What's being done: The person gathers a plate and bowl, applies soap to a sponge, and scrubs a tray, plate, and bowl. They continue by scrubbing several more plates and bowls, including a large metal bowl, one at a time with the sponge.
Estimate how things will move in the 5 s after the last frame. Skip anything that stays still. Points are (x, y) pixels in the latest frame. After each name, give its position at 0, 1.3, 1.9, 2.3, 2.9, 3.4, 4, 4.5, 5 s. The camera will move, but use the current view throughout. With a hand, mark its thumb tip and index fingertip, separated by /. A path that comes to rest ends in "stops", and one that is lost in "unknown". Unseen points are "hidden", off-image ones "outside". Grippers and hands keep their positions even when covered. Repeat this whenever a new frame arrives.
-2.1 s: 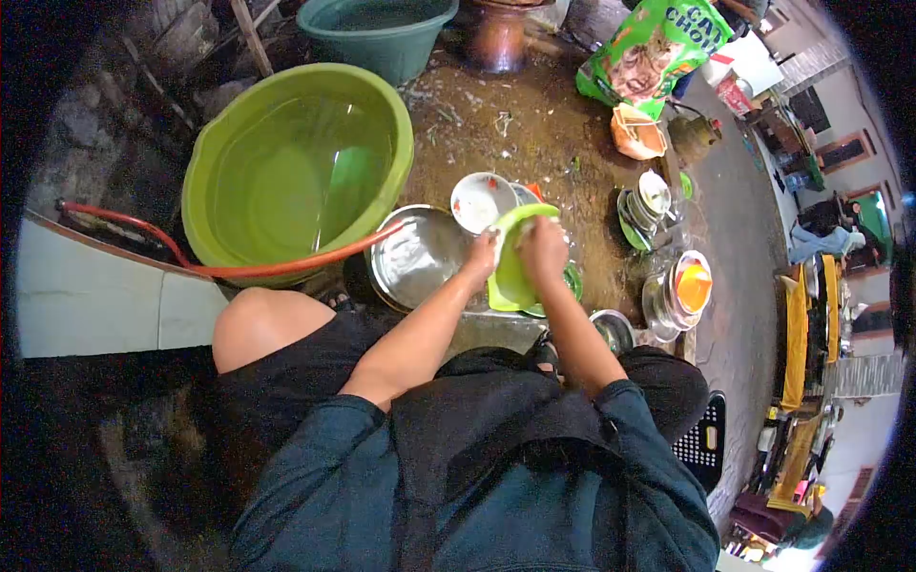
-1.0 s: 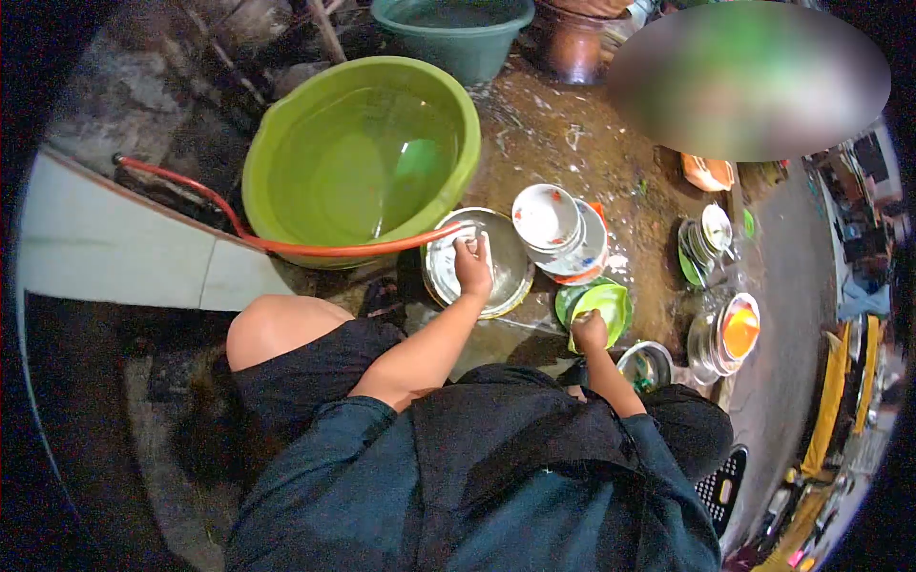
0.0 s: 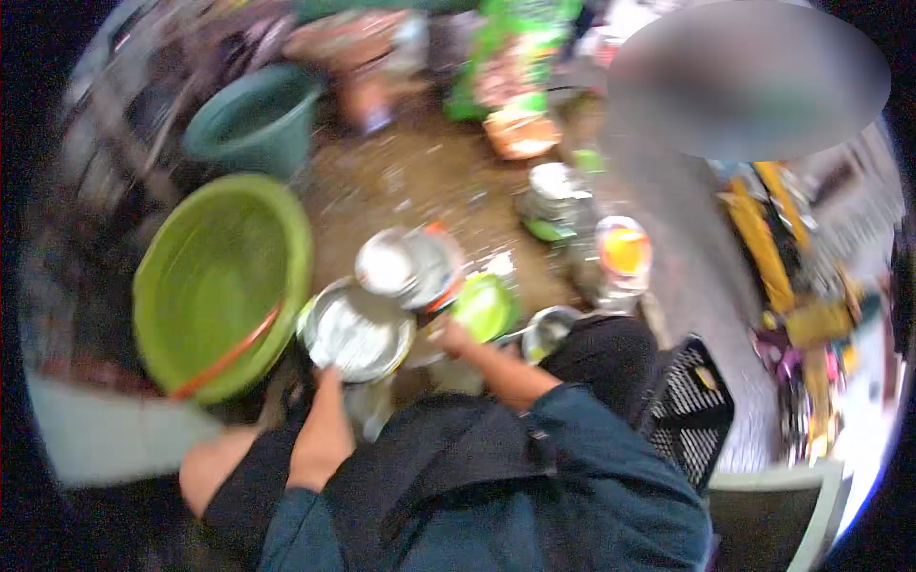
round metal bowl: (358, 330) (391, 280) (421, 275) (414, 263) (437, 280) (436, 285) (418, 271) (398, 260) (394, 249)
soapy yellow sponge: (437, 336) (357, 255) (386, 235) (378, 284) (375, 236) (407, 212) (445, 209) (443, 219) (377, 299)
left hand: (338, 355)/(333, 348) (337, 282)/(329, 268) (367, 272)/(363, 259) (354, 267)/(358, 260) (385, 280)/(378, 255) (383, 277)/(375, 256) (370, 267)/(365, 245) (346, 256)/(342, 239) (344, 257)/(340, 249)
right hand: (429, 343)/(440, 324) (360, 279)/(360, 255) (388, 253)/(392, 237) (381, 287)/(388, 268) (377, 246)/(383, 219) (411, 232)/(416, 202) (445, 218)/(458, 196) (445, 226)/(457, 208) (377, 305)/(392, 288)

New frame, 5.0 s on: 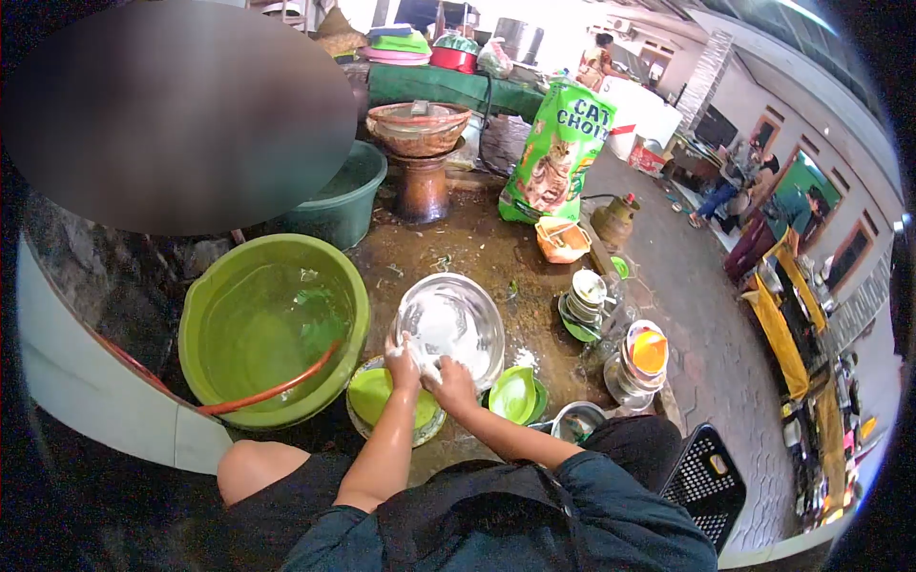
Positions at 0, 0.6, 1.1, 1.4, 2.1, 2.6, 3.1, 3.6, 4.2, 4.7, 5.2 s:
round metal bowl: (449, 332) (455, 338) (452, 334) (442, 324) (451, 324) (472, 333) (448, 341) (473, 354) (462, 340) (471, 371) (484, 350)
soapy yellow sponge: (431, 372) (425, 374) (487, 307) (488, 327) (493, 293) (469, 302) (450, 384) (488, 312) (440, 373) (521, 346) (466, 339)
left hand: (407, 331)/(403, 323) (407, 330)/(408, 325) (406, 324)/(404, 321) (396, 319)/(396, 313) (405, 325)/(405, 314) (419, 328)/(423, 321) (400, 329)/(399, 323) (422, 332)/(421, 324) (418, 325)/(433, 324) (416, 325)/(420, 331) (447, 320)/(458, 324)
right hand: (430, 377)/(446, 365) (421, 386)/(427, 365) (495, 326)/(477, 322) (479, 345)/(479, 329) (488, 314)/(484, 296) (460, 325)/(468, 304) (464, 393)/(453, 374) (478, 327)/(477, 310) (447, 388)/(445, 368) (519, 371)/(503, 341) (465, 352)/(470, 332)

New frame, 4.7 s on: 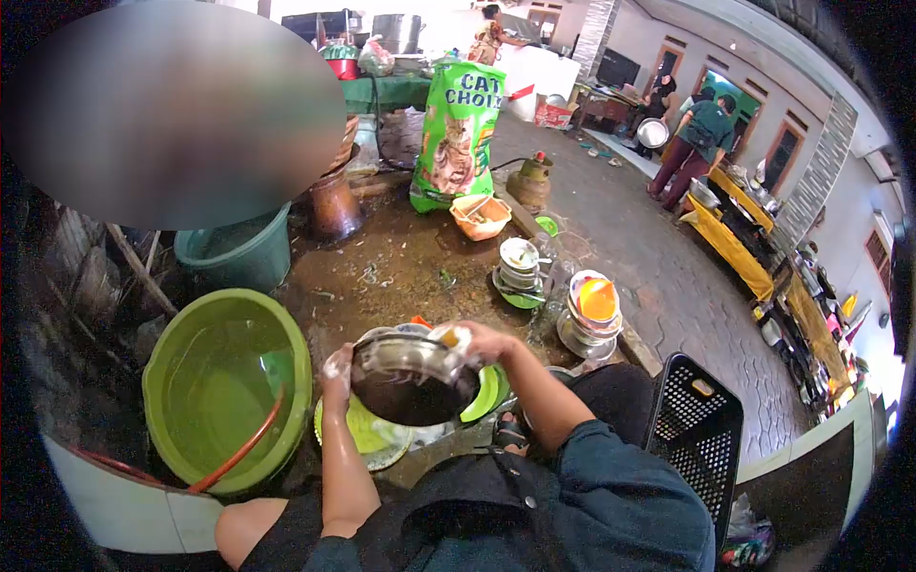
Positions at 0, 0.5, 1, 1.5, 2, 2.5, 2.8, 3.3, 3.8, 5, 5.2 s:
round metal bowl: (412, 376) (417, 351) (424, 324) (418, 328) (397, 344) (400, 349) (393, 309) (420, 349) (413, 344) stops
soapy yellow sponge: (452, 337) (393, 347) (400, 297) (406, 269) (400, 285) (401, 287) (438, 257) (426, 271) (415, 278) (417, 290) (435, 278)
left hand: (347, 347)/(354, 351) (372, 333)/(385, 334) (376, 301)/(389, 304) (373, 286)/(368, 293) (352, 312)/(347, 311) (357, 317)/(356, 320) (339, 307)/(344, 308) (394, 331)/(396, 323) (401, 328)/(403, 316) (405, 337)/(408, 323) (409, 337)/(412, 320)
right hand: (457, 362)/(434, 337) (398, 360)/(394, 339) (416, 317)/(405, 295) (406, 285)/(414, 250) (402, 296)/(407, 267) (404, 299)/(407, 269) (434, 253)/(435, 244) (423, 284)/(421, 249) (410, 279)/(421, 268) (415, 298)/(420, 276) (428, 275)/(426, 266)

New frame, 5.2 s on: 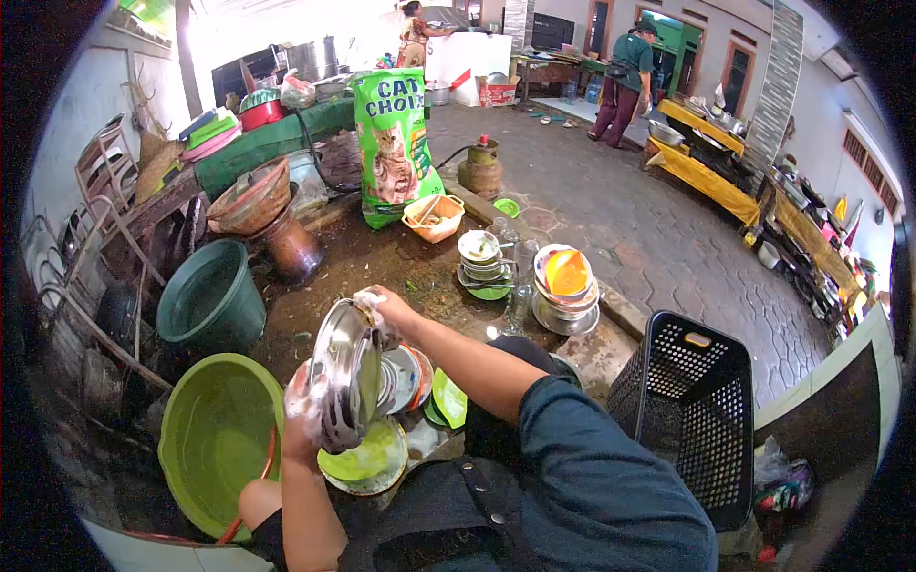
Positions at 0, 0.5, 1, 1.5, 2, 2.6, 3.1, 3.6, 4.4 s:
round metal bowl: (348, 375) (349, 368) (350, 377) (351, 386) (352, 388) (341, 382) (318, 363) (310, 361) (287, 369)
soapy yellow sponge: (369, 305) (374, 297) (326, 336) (333, 335) (323, 347) (329, 331) (326, 345) (311, 357) (343, 355)
left hand: (327, 379)/(330, 361) (321, 387)/(328, 367) (331, 375)/(332, 356) (335, 376)/(337, 361) (329, 374)/(327, 355) (312, 370)/(312, 352) (285, 362)/(297, 347) (283, 359)/(294, 343) (258, 359)/(265, 342)
right hand: (359, 304)/(359, 295) (360, 295)/(358, 284) (325, 353)/(327, 316) (336, 343)/(334, 320) (326, 352)/(318, 332) (335, 339)/(329, 311) (323, 357)/(325, 318) (313, 371)/(309, 335) (338, 367)/(340, 351)

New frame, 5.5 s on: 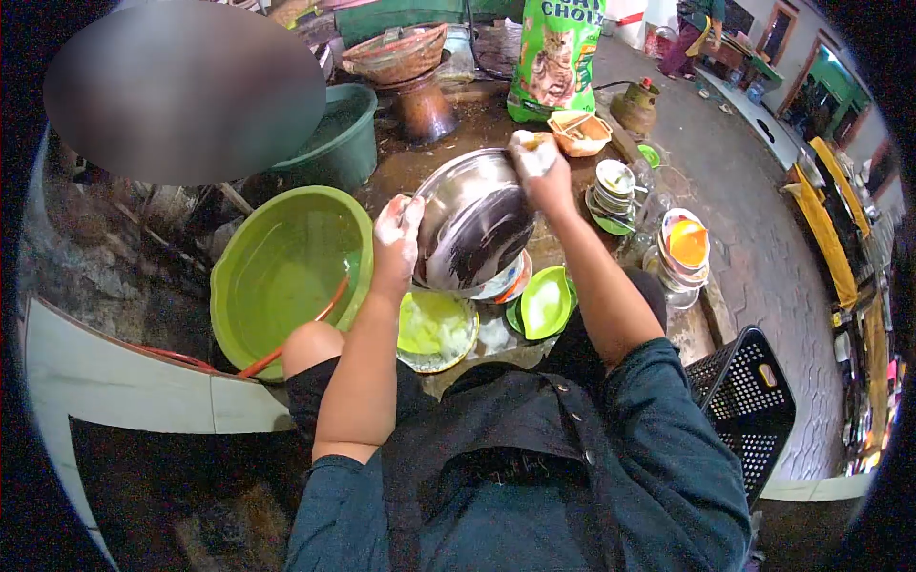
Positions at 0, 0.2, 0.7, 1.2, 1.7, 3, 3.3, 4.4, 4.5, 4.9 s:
round metal bowl: (474, 222) (483, 232) (478, 218) (472, 220) (464, 191) (488, 276) (517, 287) (564, 291) stops
soapy yellow sponge: (531, 147) (442, 209) (530, 137) (523, 145) (538, 158) hidden (537, 268) (544, 299) (543, 302) (547, 309)
left hand: (421, 203)/(420, 213) (432, 209)/(434, 207) (422, 200)/(418, 205) (417, 200)/(418, 222) (382, 192)/(391, 196) (464, 251)/(433, 254) (518, 263)/(488, 248) (422, 334)/(427, 336) (421, 332)/(425, 334) (412, 315)/(408, 318)
right hand: (513, 150)/(520, 146) (457, 217)/(455, 190) (534, 133)/(527, 140) (527, 140)/(523, 142) (541, 151)/(530, 150) (487, 261)/(475, 263) (532, 303)/(504, 270) (548, 318)/(545, 312) (547, 321)/(543, 311) (539, 315)/(546, 305)

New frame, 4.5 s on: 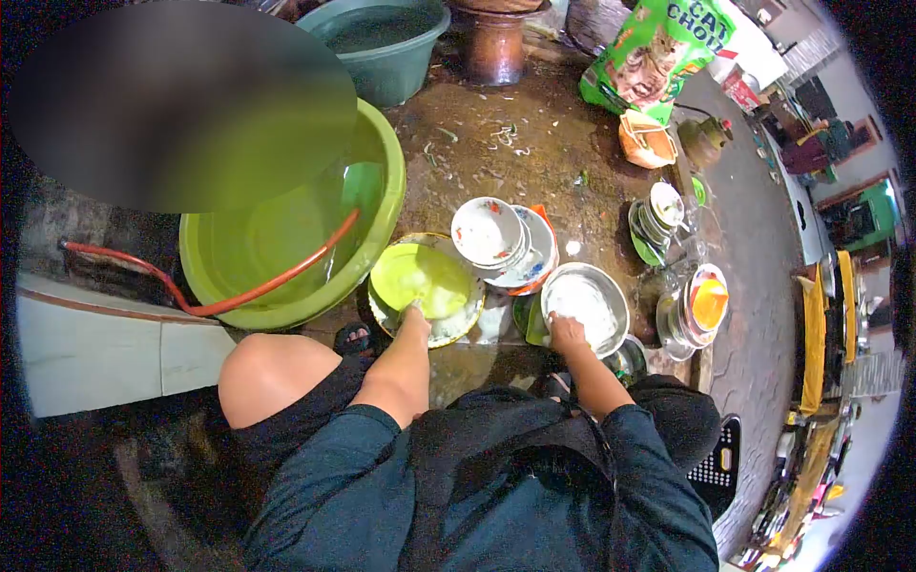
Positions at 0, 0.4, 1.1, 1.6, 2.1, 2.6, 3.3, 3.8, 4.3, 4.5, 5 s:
round lime-green plastic plate: (421, 280) (418, 277) (469, 286) (515, 281) (519, 281) (512, 269) (523, 260) (526, 267) (513, 252) (545, 279) (545, 307)
soapy yellow sponge: (558, 310) (561, 321) (444, 298) (500, 270) (497, 267) (496, 294) (612, 258) (552, 287) (568, 269) (530, 265) (613, 300)
left hand: (416, 296)/(418, 298) (413, 279)/(408, 280) (437, 275)/(446, 273) (470, 251)/(486, 250) (480, 246)/(492, 244) (476, 238)/(487, 241) (460, 227)/(467, 230) (475, 226)/(499, 226) (464, 216)/(487, 213) (504, 232)/(521, 236) (502, 240)/(515, 243)
right hand: (555, 332)/(555, 320) (551, 324)/(561, 316) (443, 302)/(445, 289) (497, 289)/(501, 270) (501, 290)/(502, 263) (487, 312)/(490, 277) (577, 272)/(592, 247) (535, 298)/(541, 277) (551, 280)/(564, 252) (529, 280)/(531, 250) (596, 302)/(595, 288)

